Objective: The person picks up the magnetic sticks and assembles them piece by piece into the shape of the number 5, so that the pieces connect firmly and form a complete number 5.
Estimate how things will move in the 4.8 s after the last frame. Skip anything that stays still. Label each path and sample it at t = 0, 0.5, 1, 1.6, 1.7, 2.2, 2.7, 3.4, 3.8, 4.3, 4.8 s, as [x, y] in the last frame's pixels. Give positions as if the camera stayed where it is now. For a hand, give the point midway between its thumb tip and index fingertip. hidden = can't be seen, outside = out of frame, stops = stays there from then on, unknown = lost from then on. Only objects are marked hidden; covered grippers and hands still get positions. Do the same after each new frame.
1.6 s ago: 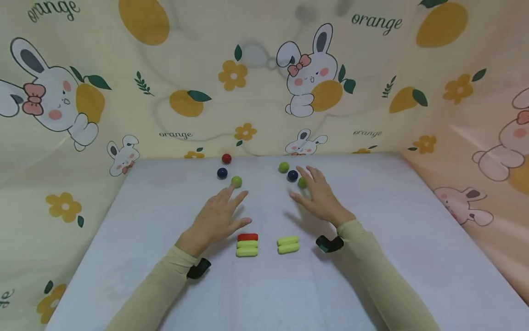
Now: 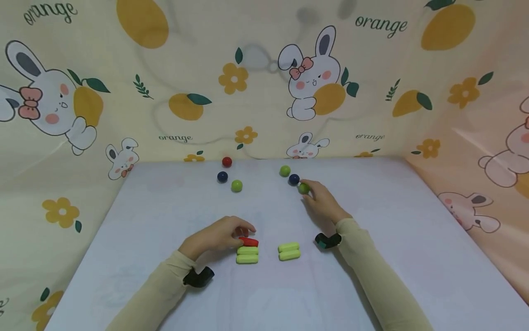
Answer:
red magnetic stick: [249, 242] [250, 238] [254, 223] [261, 217] stops
green magnetic ball: [303, 188] [303, 190] [301, 191] [292, 200] [291, 202] [283, 211] [278, 214] stops
left hand: [254, 238] [255, 237] [257, 223] [266, 218] [265, 218] [266, 216] [268, 216] [268, 216] [268, 217] [265, 212] [251, 187]
right hand: [307, 188] [308, 189] [304, 189] [296, 200] [294, 202] [286, 211] [281, 215] stops

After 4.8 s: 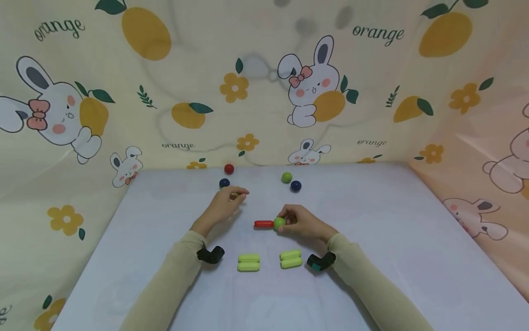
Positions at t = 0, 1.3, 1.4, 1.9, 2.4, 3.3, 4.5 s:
green magnetic ball: [235, 195] [239, 204] [241, 207] [246, 217] [248, 220] [250, 219] [251, 215]
left hand: [252, 194] [247, 203] [248, 205] [253, 214] [256, 218] [256, 217] [259, 229]

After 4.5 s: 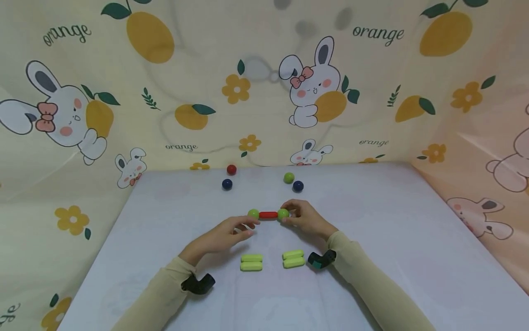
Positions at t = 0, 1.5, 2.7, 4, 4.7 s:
yellow-green magnetic stick: [251, 258] [252, 252] [255, 233] [254, 221] [254, 221]
left hand: [261, 229] [258, 250] [259, 230] [260, 220] [260, 220]
right hand: [286, 215] [286, 215] [286, 215] [286, 207] [303, 182]

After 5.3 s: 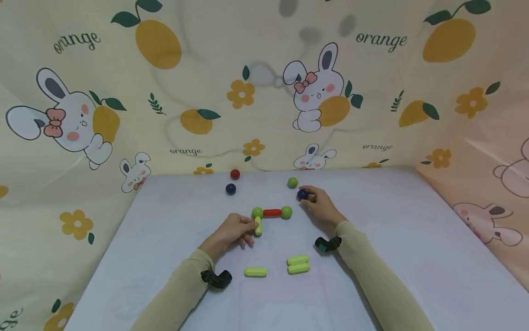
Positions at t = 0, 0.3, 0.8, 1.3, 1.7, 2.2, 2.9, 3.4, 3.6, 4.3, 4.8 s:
dark blue magnetic ball: [303, 195] [303, 196] [304, 195] [301, 188] [289, 192] [275, 209] [266, 230] [262, 237] stops
right hand: [306, 194] [307, 194] [307, 194] [305, 187] [293, 192] [279, 209] [269, 231] [264, 237] [263, 236] stops

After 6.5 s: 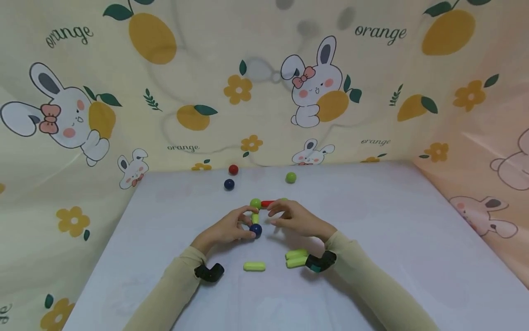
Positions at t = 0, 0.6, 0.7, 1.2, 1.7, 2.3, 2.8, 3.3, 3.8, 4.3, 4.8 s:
yellow-green magnetic stick: [296, 254] [296, 254] [296, 254] [295, 253] [289, 237] [275, 225] [272, 228] stops
right hand: [274, 216] [296, 239] [301, 245] [301, 252] [295, 235] [282, 223] [278, 227] [278, 229] [281, 222] [299, 188] [302, 175]

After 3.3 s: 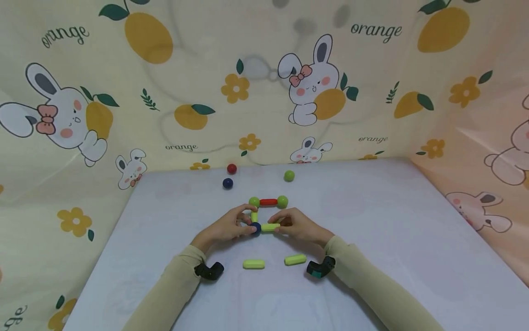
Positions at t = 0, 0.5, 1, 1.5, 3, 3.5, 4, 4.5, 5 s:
green magnetic ball: [289, 176] [289, 176] [289, 176] [289, 176] [295, 186] [294, 194] [291, 208] [288, 220] [286, 225]
right hand: [277, 227] [279, 220] [297, 186] [300, 173] [300, 185] [298, 194] [296, 207] [292, 220] [290, 225]

